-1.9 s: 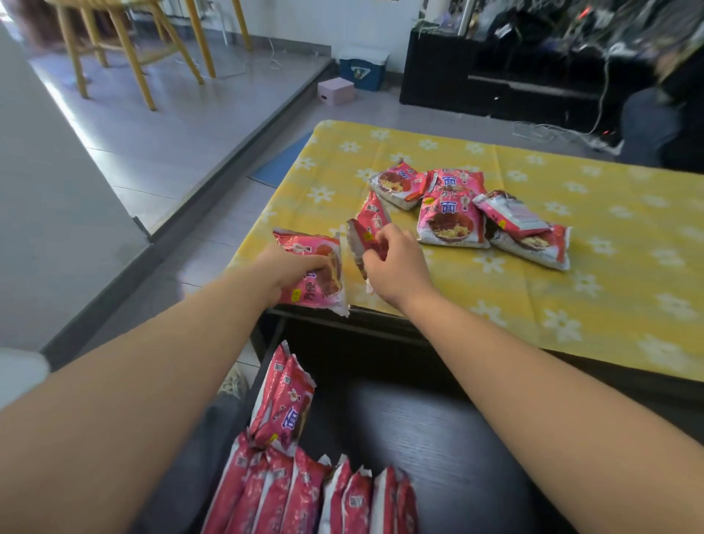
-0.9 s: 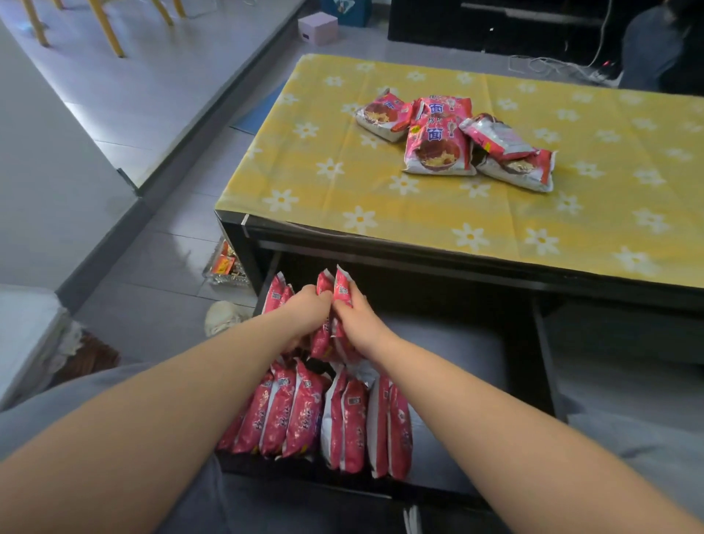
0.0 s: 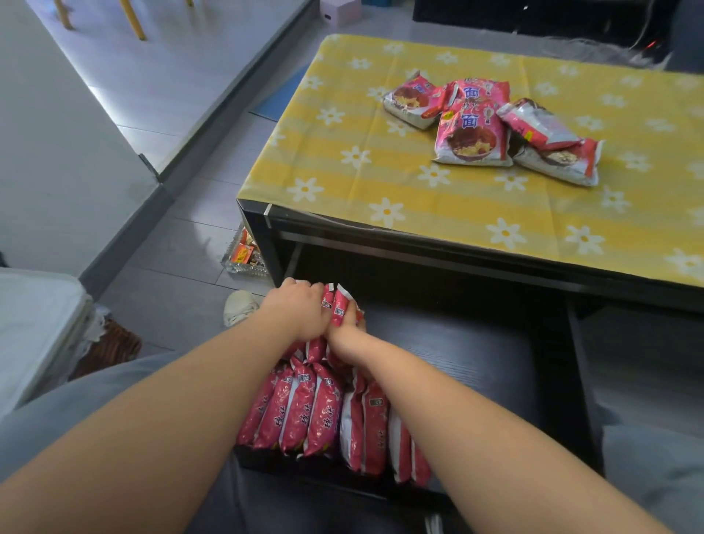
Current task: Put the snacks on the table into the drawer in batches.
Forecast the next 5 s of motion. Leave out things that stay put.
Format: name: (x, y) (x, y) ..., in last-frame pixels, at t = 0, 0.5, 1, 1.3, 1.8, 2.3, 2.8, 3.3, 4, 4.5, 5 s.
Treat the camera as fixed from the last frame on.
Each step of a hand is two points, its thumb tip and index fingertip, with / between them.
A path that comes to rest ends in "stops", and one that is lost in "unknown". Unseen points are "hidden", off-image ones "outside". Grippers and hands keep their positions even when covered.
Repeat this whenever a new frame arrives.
pink snack packet: (473, 134) (473, 134) (473, 134) (473, 134) (473, 135) (468, 149) (449, 164) (427, 193) (395, 259) (393, 283) (391, 307)
pink snack packet: (539, 124) (539, 124) (539, 124) (539, 124) (539, 124) (533, 121) (530, 141) (489, 189) (432, 263) (419, 289) (407, 312)
left hand: (328, 308)/(316, 289) (327, 301)/(323, 268) (388, 278)/(387, 240) (448, 230)/(445, 194) (465, 141)/(452, 114) (466, 150)/(453, 131) (450, 178)/(446, 162) (436, 223)/(444, 200) (402, 232)/(418, 237) unknown
right hand: (313, 315)/(353, 298) (326, 307)/(362, 284) (415, 289)/(420, 235) (489, 238)/(499, 188) (508, 176)/(514, 137) (518, 168)/(530, 128) (553, 131)/(580, 83) (524, 182)/(530, 148) (449, 222)/(410, 236) unknown

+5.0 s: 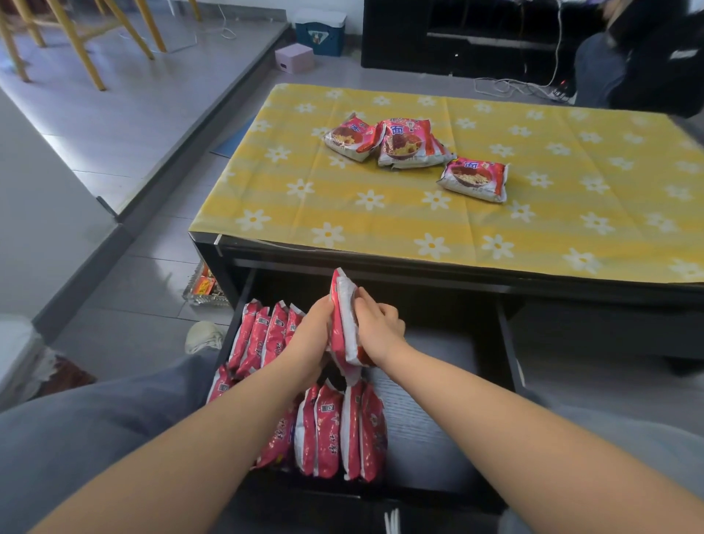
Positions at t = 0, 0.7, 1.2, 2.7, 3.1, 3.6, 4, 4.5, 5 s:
pink snack packet: (337, 319) (328, 335) (315, 341) (316, 334) stops
pink snack packet: (350, 322) (342, 339) (331, 343) (331, 354) stops
pink snack packet: (406, 143) (406, 143) (406, 143) (406, 143) (406, 143) (419, 144) (408, 179) (407, 213) (386, 218)
pink snack packet: (475, 178) (475, 178) (475, 178) (475, 178) (475, 178) (472, 190) (471, 192) (460, 208) (442, 243)
left hand: (337, 294)/(355, 295) (335, 326)/(330, 317) (318, 329)/(306, 305) (397, 215)/(397, 189) (406, 176)/(407, 144) (416, 172)/(413, 127) (433, 184)/(403, 164) (431, 222)/(397, 199) (408, 244)/(370, 203)
right hand: (359, 293)/(358, 287) (343, 315)/(343, 322) (323, 324)/(345, 321) (443, 207)/(446, 182) (446, 195)/(464, 162) (439, 200)/(466, 183) (443, 206)/(464, 176) (441, 228)/(451, 194) (445, 271)/(444, 227)

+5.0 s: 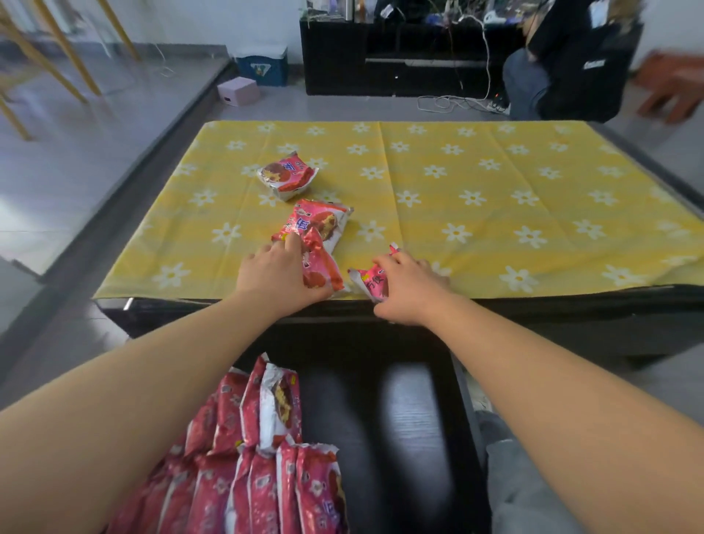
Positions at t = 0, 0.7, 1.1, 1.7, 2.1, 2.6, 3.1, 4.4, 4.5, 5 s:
pink snack packet: (312, 260) (268, 331) (247, 356) (302, 389) (303, 398) (291, 385) (296, 376) (293, 402) stops
pink snack packet: (377, 277) (294, 310) (267, 358) (322, 379) (320, 400) (306, 386) (322, 400) (319, 407) stops
pink snack packet: (288, 175) (288, 175) (288, 175) (288, 175) (288, 175) (288, 175) (288, 175) (288, 175) (288, 175) (296, 188)
left hand: (337, 286)/(295, 246) (284, 286)/(296, 313) (267, 308)/(299, 337) (305, 350)/(316, 368) (297, 366)/(295, 372) (276, 389)/(267, 352) (313, 432)/(315, 398) (268, 220)/(264, 198) (273, 204)/(269, 185) (288, 173)/(284, 174)
right hand: (379, 310)/(375, 261) (295, 365)/(283, 273) (244, 425)/(250, 310) (319, 370)/(302, 362) (292, 385)/(299, 364) (265, 403)/(308, 359) (324, 373)/(321, 374) (294, 248)/(305, 208) (296, 247)/(308, 209) (309, 245)/(315, 211)

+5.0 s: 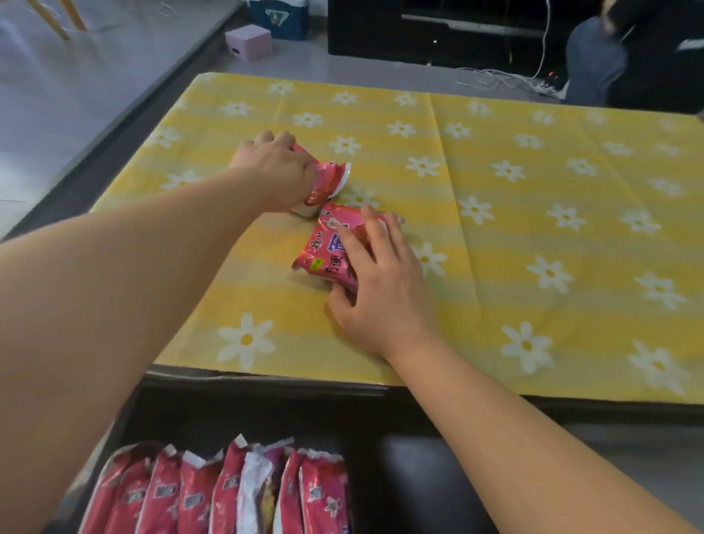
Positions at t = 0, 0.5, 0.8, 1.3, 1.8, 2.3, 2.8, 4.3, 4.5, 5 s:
pink snack packet: (343, 247) (351, 257) (361, 288) (298, 473) outside outside outside outside outside outside
pink snack packet: (317, 182) (256, 255) (245, 293) (263, 477) outside outside outside outside outside outside
left hand: (309, 160)/(301, 159) (286, 246)/(234, 247) (270, 273)/(231, 281) (287, 412)/(279, 408) (306, 512)/(330, 477) (271, 481)/(285, 466) (252, 484)/(259, 459) outside outside outside/(236, 486)
right hand: (334, 282)/(347, 225) (320, 292)/(344, 233) (338, 323)/(349, 267) (345, 486)/(313, 410) outside/(337, 455) (348, 524)/(358, 456) (323, 513)/(353, 451) outside outside outside/(368, 484)

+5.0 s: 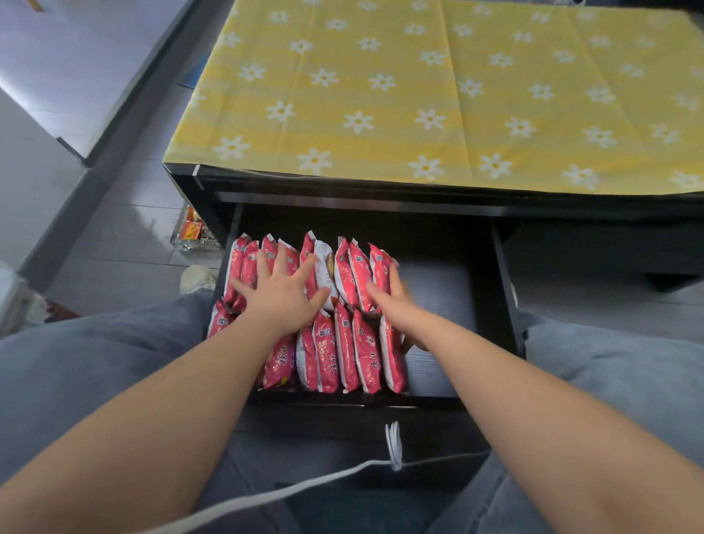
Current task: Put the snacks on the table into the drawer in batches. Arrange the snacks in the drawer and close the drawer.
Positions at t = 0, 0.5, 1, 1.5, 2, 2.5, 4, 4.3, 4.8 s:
pink snack packet: (383, 275) (379, 281) (381, 277) (380, 276) (383, 277) (384, 279) (386, 227) hidden hidden
black table drawer: (365, 308) (365, 308) (365, 308) (365, 308) (365, 308) (365, 308) (362, 278) (359, 261) (358, 238)
left hand: (327, 285)/(312, 251) (327, 318)/(318, 279) (320, 262)/(298, 230) (314, 285)/(292, 262) (370, 277)/(352, 249) (367, 301)/(354, 255) (297, 280)/(299, 261) (264, 250)/(261, 263) (242, 207)/(259, 234)
right hand: (357, 278)/(391, 260) (343, 306)/(385, 269) (342, 304)/(385, 265) (342, 308)/(386, 266) (343, 305)/(386, 266) (346, 307)/(388, 267) (433, 292)/(449, 259) (472, 271)/(474, 286) (481, 234)/(469, 252)

